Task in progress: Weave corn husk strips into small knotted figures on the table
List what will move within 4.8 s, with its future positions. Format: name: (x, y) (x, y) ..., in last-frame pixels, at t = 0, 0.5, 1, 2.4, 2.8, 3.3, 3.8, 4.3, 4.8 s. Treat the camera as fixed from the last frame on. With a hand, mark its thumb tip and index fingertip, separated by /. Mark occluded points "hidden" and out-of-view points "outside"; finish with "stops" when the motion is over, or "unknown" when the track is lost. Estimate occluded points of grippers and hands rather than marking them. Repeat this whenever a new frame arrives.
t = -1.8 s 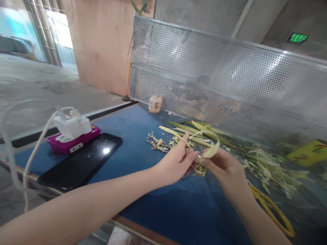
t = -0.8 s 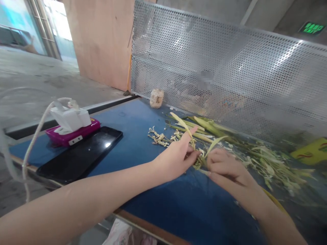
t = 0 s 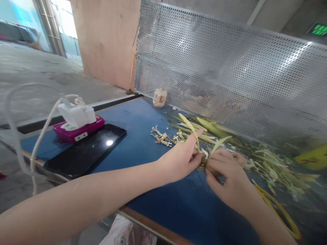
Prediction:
left hand: (201, 155)/(202, 129) (201, 154)/(200, 128) (201, 155)/(201, 131) (198, 147)/(191, 138) (201, 147)/(192, 129) (200, 150)/(196, 127) (199, 150)/(196, 125) (201, 152)/(198, 125) (199, 146)/(192, 128)
right hand: (207, 169)/(215, 181) (205, 163)/(204, 164) (206, 159)/(205, 153) (205, 168)/(207, 147) (221, 152)/(221, 160) (214, 156)/(223, 158) (209, 158)/(214, 156) (208, 159)/(209, 157) (210, 159)/(210, 159)

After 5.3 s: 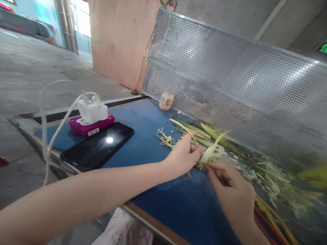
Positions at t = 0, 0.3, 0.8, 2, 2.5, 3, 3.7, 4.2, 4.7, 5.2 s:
knotted corn husk strips: (208, 154) (199, 141) (200, 141) (197, 142) (192, 148) (207, 161) (220, 164) (216, 158) (216, 160) (222, 164)
left hand: (204, 148)/(197, 132) (196, 139)/(189, 126) (197, 139)/(189, 126) (193, 137)/(186, 130) (192, 135)/(185, 127) (212, 149)/(204, 134) (219, 165)/(216, 140) (215, 163)/(211, 144) (214, 165)/(205, 133) (222, 172)/(207, 133)
right hand: (210, 167)/(209, 167) (200, 173)/(199, 171) (198, 175)/(192, 174) (201, 170)/(201, 182) (203, 176)/(208, 194) (213, 161)/(211, 155) (226, 161)/(228, 161) (224, 158)/(225, 153) (212, 163)/(207, 155) (222, 160)/(215, 156)

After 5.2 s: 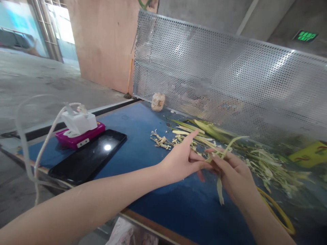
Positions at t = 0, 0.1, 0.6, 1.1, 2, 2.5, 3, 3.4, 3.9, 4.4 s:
knotted corn husk strips: (213, 159) (212, 157) (211, 158) (211, 156) (204, 152) (211, 158) (207, 159) (209, 158) (206, 155) (205, 151)
left hand: (212, 167)/(197, 130) (211, 169)/(195, 130) (217, 168)/(190, 122) (217, 164)/(194, 121) (205, 153)/(188, 119) (210, 151)/(188, 117) (206, 145)/(184, 113) (209, 152)/(180, 116) (211, 159)/(188, 123) (208, 154)/(186, 120)
right hand: (212, 155)/(206, 152) (214, 154)/(202, 153) (217, 151)/(205, 141) (216, 154)/(204, 142) (207, 156)/(203, 150) (209, 157)/(210, 166) (206, 156)/(205, 171) (208, 154)/(206, 168) (210, 154)/(209, 158) (214, 157)/(209, 159)

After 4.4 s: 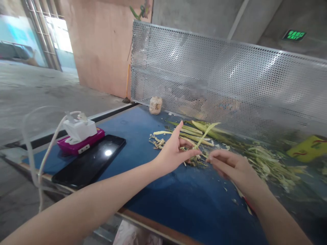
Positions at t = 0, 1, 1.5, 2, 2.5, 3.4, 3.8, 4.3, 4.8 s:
knotted corn husk strips: (200, 151) (211, 156) (210, 156) (210, 158) (209, 161) (204, 158) (207, 159) (204, 158) (203, 154)
left hand: (203, 153)/(182, 122) (207, 164)/(186, 125) (207, 156)/(184, 124) (200, 143)/(180, 116) (209, 170)/(190, 127) (207, 158)/(192, 127) (211, 163)/(201, 135) (209, 166)/(198, 131) (206, 155)/(196, 132)
right hand: (209, 156)/(205, 158) (209, 152)/(210, 162) (213, 151)/(206, 160) (209, 154)/(201, 164) (207, 153)/(204, 159) (209, 156)/(206, 150) (212, 154)/(210, 156) (217, 148)/(212, 151) (206, 156)/(206, 151)

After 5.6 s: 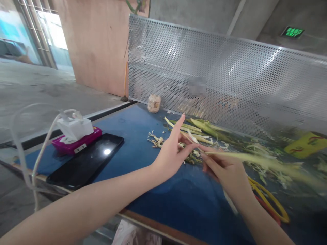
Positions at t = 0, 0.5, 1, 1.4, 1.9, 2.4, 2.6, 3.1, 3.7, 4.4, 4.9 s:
knotted corn husk strips: (202, 151) (202, 150) (205, 154) (208, 154) (210, 158) (211, 152) (208, 154) (203, 156) (209, 158) stops
left hand: (198, 145)/(184, 115) (200, 144)/(192, 116) (201, 144)/(182, 112) (208, 162)/(184, 119) (210, 166)/(194, 123) (206, 162)/(195, 127) (205, 161)/(189, 117) (208, 160)/(190, 115) (208, 162)/(198, 121) (206, 163)/(200, 123) (210, 162)/(201, 127)
right hand: (201, 155)/(197, 158) (203, 151)/(201, 156) (208, 151)/(205, 157) (205, 153)/(202, 153) (214, 152)/(207, 155) (212, 153)/(213, 157) (210, 153)/(209, 158) (206, 153)/(198, 158) (211, 146)/(208, 154) (209, 147)/(213, 158) (208, 147)/(212, 156)

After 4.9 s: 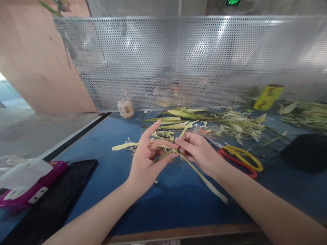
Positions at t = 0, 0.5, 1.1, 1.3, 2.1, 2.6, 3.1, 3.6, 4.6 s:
knotted corn husk strips: (176, 149) (177, 151) (169, 144) (171, 144) (170, 146) (175, 143) (173, 143) (169, 146) (171, 148)
left hand: (176, 154)/(160, 122) (177, 154)/(165, 133) (166, 143)/(144, 118) (167, 143)/(150, 120) (162, 139)/(145, 114) (170, 150)/(163, 120) (171, 153)/(160, 150) (171, 145)/(156, 139) (173, 147)/(157, 142)
right hand: (174, 139)/(181, 146) (176, 136)/(183, 144) (169, 147)/(169, 141) (168, 148)/(165, 146) (170, 145)/(174, 153) (175, 136)/(178, 144) (175, 138)/(173, 142) (172, 140)/(173, 143) (178, 135)/(182, 142)

